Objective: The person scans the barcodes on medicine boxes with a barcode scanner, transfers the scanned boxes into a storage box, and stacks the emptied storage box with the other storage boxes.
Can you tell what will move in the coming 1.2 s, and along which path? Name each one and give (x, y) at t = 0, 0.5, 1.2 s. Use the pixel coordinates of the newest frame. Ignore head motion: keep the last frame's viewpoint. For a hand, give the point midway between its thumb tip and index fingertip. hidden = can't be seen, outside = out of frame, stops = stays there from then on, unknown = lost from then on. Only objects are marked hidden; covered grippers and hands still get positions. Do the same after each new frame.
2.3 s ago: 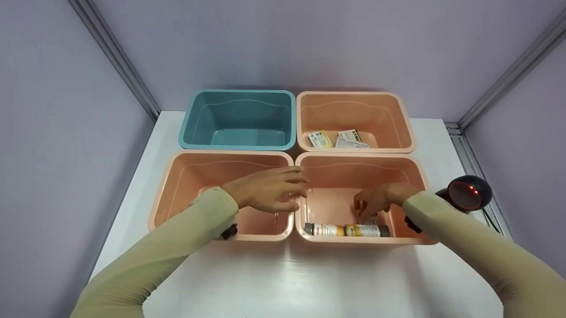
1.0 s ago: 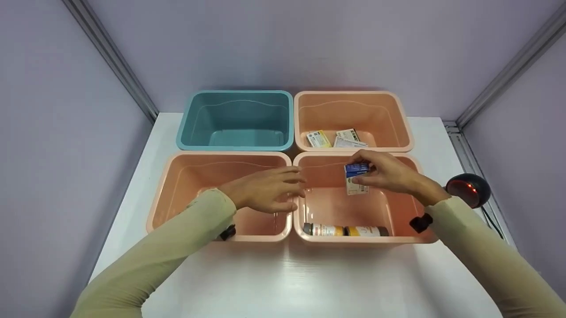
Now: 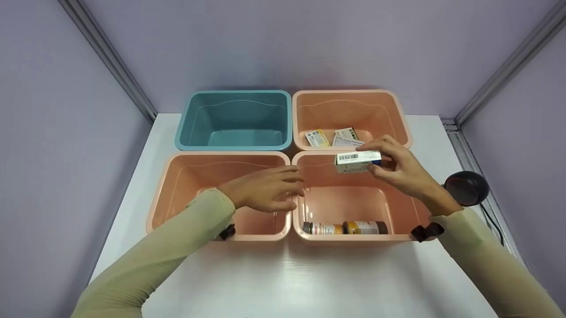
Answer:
blue and white medicine box: (358, 162) (371, 152) hidden

